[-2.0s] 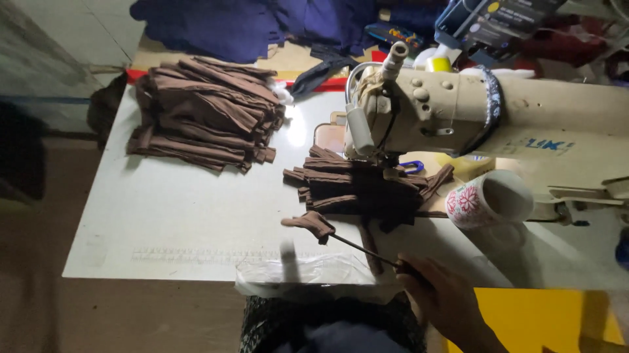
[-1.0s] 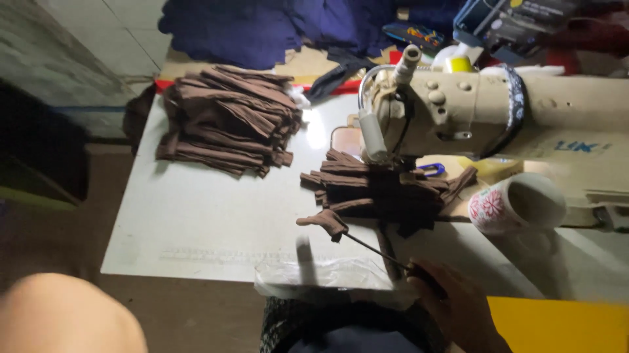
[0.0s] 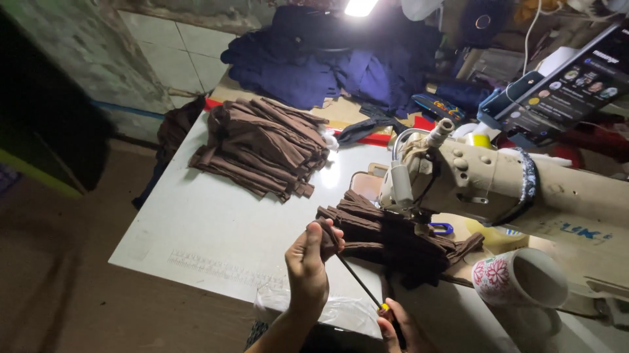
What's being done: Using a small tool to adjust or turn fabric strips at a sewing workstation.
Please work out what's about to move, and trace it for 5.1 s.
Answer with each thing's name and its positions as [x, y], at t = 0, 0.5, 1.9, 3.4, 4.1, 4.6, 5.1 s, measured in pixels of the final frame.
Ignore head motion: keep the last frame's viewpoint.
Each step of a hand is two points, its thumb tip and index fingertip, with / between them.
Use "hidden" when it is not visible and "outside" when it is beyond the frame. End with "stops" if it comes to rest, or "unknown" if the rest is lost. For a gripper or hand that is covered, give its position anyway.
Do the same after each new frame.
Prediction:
screwdriver with yellow and black handle: [376, 301] [366, 304] [355, 303] [417, 312] [408, 295] [378, 329] [369, 332]
brown fabric strip: [327, 239] [329, 225] [331, 248] [371, 323] [372, 264] stops
left hand: [315, 229]/[336, 229] [330, 248]/[351, 254] [312, 233]/[332, 246] [337, 348]/[360, 304] outside [264, 334]/[259, 325] [226, 168]/[206, 176]
right hand: [381, 320]/[388, 301] [380, 317]/[368, 307] [367, 310]/[346, 311] [374, 340]/[389, 342] [425, 299]/[429, 290] [377, 329]/[389, 324] outside/[371, 351]

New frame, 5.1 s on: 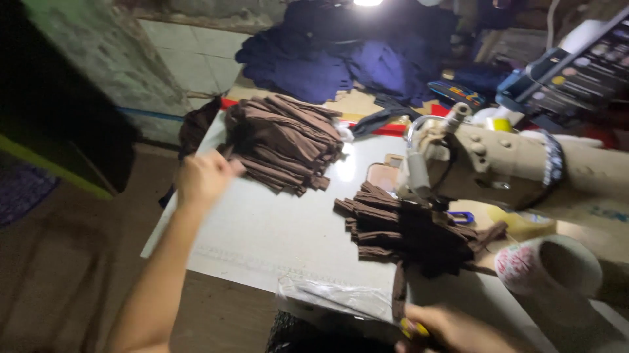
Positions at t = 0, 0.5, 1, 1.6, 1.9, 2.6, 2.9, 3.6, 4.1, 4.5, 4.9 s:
screwdriver with yellow and black handle: [388, 320] [383, 327] [415, 309] [426, 304] [442, 310] [426, 296] [430, 296] [428, 296] [425, 280] [435, 279] [432, 279]
brown fabric strip: hidden [235, 141] [312, 252] [325, 250] [324, 279] [327, 271] [327, 271] [329, 275] [332, 283] [335, 278] [334, 276]
left hand: [242, 164]/[224, 173] [243, 170]/[262, 167] [323, 266]/[321, 266] [329, 250]/[335, 243] [325, 285]/[338, 274] [328, 265]/[322, 242] [327, 263]/[322, 241] [330, 269]/[326, 246] [350, 274]/[356, 265] [350, 266]/[359, 258] [372, 265]/[375, 267]
right hand: [403, 349]/[391, 339] outside/[403, 347] [422, 336]/[419, 328] [440, 326]/[446, 301] [454, 330]/[462, 298] [441, 304]/[445, 287] [446, 307]/[449, 285] [444, 308]/[441, 297] [447, 285]/[447, 271] [450, 291]/[451, 271] [449, 294]/[447, 277]

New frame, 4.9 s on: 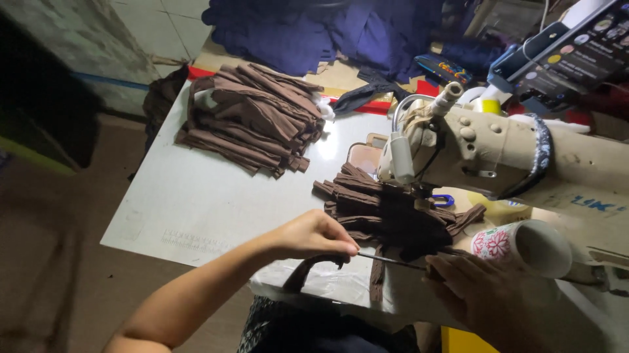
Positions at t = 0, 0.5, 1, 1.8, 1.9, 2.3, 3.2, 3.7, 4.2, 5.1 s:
screwdriver with yellow and black handle: [415, 266] [397, 281] [383, 268] [371, 271] [371, 272] [360, 268] [359, 270] [365, 270] [350, 282] [510, 314]
brown fabric strip: [314, 263] [328, 263] [326, 208] [323, 182] [323, 181] [329, 191] [323, 207] [339, 216] [323, 242] [421, 336]
left hand: [355, 253]/[357, 254] [355, 265]/[356, 265] [312, 204]/[329, 230] [343, 208]/[364, 208] [327, 201]/[356, 194] [335, 213]/[355, 232] [309, 195]/[333, 211] [347, 228]/[374, 235] [312, 210]/[346, 226] [340, 270]/[347, 268]
right hand: [430, 281]/[429, 264] [406, 297]/[410, 275] [391, 293]/[397, 265] [384, 293]/[364, 276] [383, 293]/[365, 277] [367, 292]/[360, 270] [368, 290]/[355, 272] [371, 289]/[362, 270] [362, 301]/[350, 286] outside/[466, 348]

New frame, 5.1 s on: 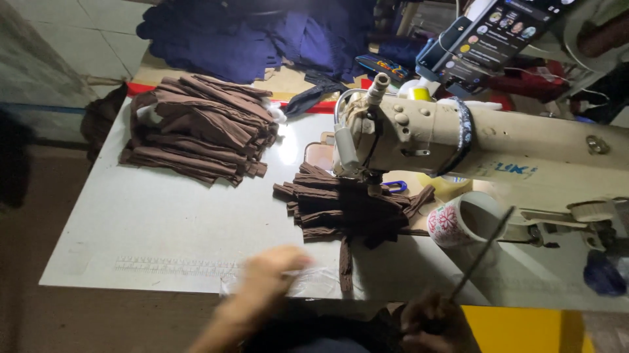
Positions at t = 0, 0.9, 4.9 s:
screwdriver with yellow and black handle: [462, 282] [436, 287] [420, 219]
brown fabric strip: [389, 319] [310, 228] [310, 229]
left hand: [304, 268]/[310, 265] [347, 233]/[353, 222] [233, 161]/[235, 172]
right hand: [402, 340]/[429, 321] [437, 315]/[446, 290] unknown

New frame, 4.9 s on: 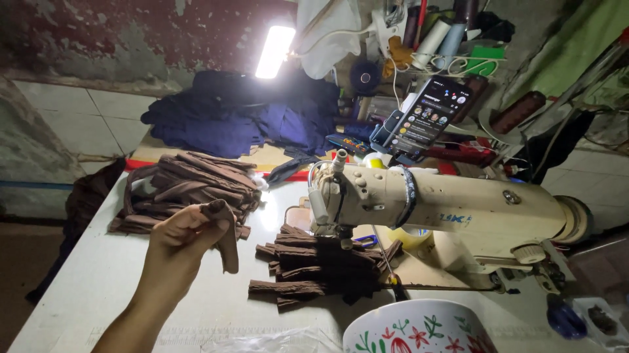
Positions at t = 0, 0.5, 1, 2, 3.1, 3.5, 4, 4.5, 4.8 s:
screwdriver with yellow and black handle: [390, 273] [390, 273] [390, 273] [400, 279] [333, 278] [332, 277] [338, 284] [350, 283] [351, 284]
white mug with pink flowers: hidden hidden [460, 305] [417, 268] stops
brown fabric strip: [225, 233] [241, 288] [268, 288] [268, 281] [262, 297] [263, 297] [272, 305] [267, 313] [272, 311]
left hand: [228, 223]/[230, 232] [244, 280]/[237, 286] [266, 291]/[273, 282] [266, 263]/[273, 271] [261, 281]/[267, 280] [263, 282]/[268, 280] [276, 316]/[281, 308] [276, 305]/[290, 284] [286, 304]/[293, 298]

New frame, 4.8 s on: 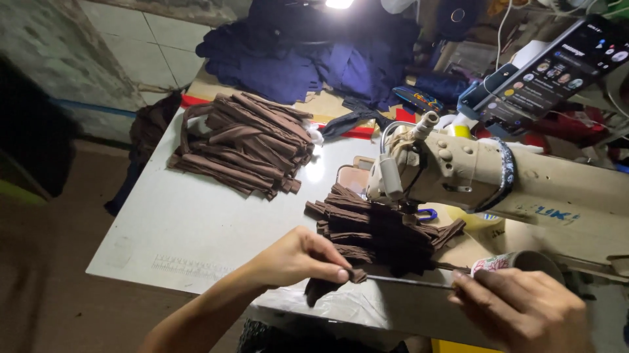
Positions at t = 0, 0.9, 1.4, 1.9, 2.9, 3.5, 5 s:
screwdriver with yellow and black handle: [440, 285] [407, 275] [368, 275] [363, 285] [356, 284] [355, 295] [374, 323]
brown fabric strip: [329, 282] [341, 241] [316, 210] [308, 214] [315, 216] [315, 232] [229, 249]
left hand: [346, 279]/[353, 273] [339, 238]/[351, 218] [314, 214]/[326, 227] [322, 226]/[319, 250] [304, 205]/[336, 212] [293, 217]/[319, 227] [208, 215]/[233, 243]
right hand: [453, 294]/[453, 275] [420, 322]/[418, 284] [379, 301]/[374, 277] [370, 312]/[370, 285] [359, 308]/[357, 284] [361, 316]/[356, 294] [392, 332]/[365, 318]

